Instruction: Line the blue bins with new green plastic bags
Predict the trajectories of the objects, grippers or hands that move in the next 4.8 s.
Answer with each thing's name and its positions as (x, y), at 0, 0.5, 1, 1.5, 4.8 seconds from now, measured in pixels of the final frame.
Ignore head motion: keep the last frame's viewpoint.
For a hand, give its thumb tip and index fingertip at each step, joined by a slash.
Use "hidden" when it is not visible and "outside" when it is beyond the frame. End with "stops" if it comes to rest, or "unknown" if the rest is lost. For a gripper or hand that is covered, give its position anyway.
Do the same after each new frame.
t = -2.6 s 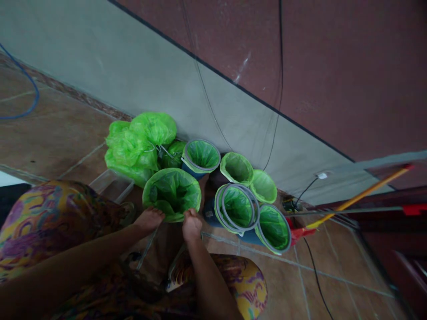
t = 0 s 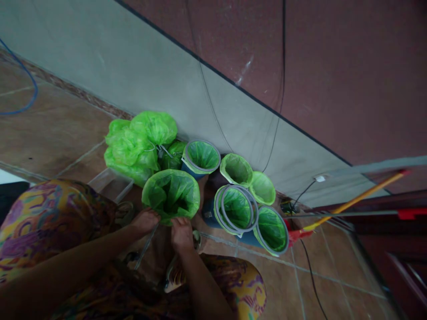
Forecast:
left hand: (155, 220)/(157, 224) (151, 210)/(152, 214) (159, 227)/(163, 228) (152, 222)/(155, 225) (147, 217)/(155, 213)

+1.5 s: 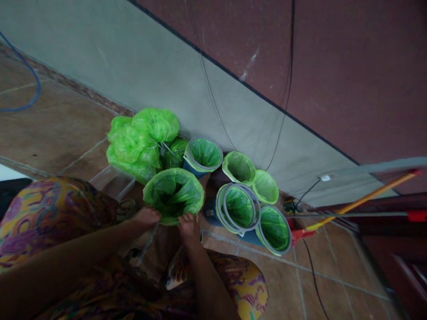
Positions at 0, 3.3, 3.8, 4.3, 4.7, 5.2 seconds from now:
grey plastic bin rim ring: (241, 207) hidden (236, 195) (180, 202) (183, 209) (177, 198)
left hand: (153, 220)/(156, 223) (148, 215)/(156, 211) (160, 203)/(161, 202) (164, 182)/(162, 183) (173, 187)/(172, 188) (164, 177)/(163, 182)

